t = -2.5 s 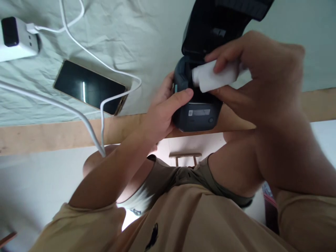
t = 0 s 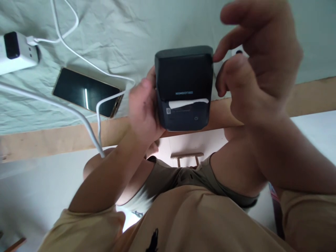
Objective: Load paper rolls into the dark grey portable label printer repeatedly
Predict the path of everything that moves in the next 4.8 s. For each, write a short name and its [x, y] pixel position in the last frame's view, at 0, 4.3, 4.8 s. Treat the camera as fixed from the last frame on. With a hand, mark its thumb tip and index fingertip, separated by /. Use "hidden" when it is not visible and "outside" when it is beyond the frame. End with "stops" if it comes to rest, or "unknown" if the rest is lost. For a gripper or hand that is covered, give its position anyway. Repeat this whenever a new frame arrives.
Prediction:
thick white paper roll with narrow core: [236, 53] [236, 53] [227, 54]
right hand: [227, 66]/[215, 16] [276, 21]/outside [218, 72]/[216, 34]

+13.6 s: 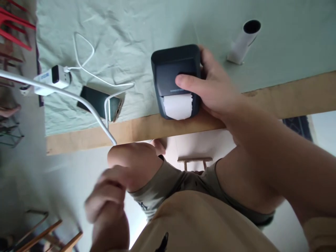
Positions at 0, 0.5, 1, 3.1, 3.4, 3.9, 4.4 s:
dark grey portable label printer: [177, 81] [154, 78] [159, 93] hidden [156, 92] [160, 94] [151, 95]
thin white paper roll with wide black core: [244, 42] [244, 42] [244, 42] [244, 42] [237, 45] [163, 77] [154, 91]
left hand: [119, 184]/[114, 192] [108, 76]/[134, 72] [137, 91]/[140, 91] unknown
right hand: [175, 80]/[183, 56] [155, 73]/[159, 47] unknown

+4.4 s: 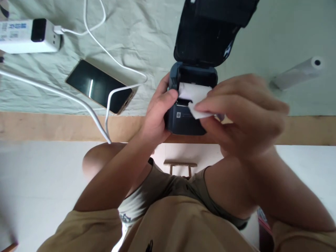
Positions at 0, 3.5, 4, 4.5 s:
dark grey portable label printer: [192, 97] [197, 98] [199, 98] [202, 101]
thin white paper roll with wide black core: [194, 93] [250, 74] stops
thick white paper roll with narrow core: [298, 74] hidden [298, 72] [280, 77]
left hand: [168, 81]/[185, 78] [179, 89]/[195, 80] [183, 89]/[196, 77] [189, 93]/[196, 75]
right hand: [201, 109]/[196, 109] [242, 83]/[258, 52] [283, 75]/[312, 47] unknown

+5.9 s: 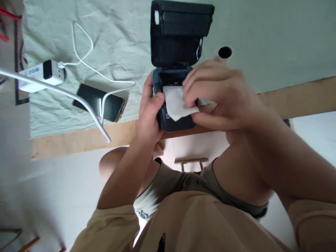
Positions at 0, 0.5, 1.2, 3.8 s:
thick white paper roll with narrow core: [177, 98] [182, 100] hidden [286, 27]
left hand: [158, 91]/[165, 76] [182, 116]/[162, 65] [172, 96]/[174, 88] [156, 88]/[166, 79]
right hand: [193, 109]/[191, 108] [208, 61]/[208, 24] [180, 105]/[178, 73] [253, 51]/[271, 29]

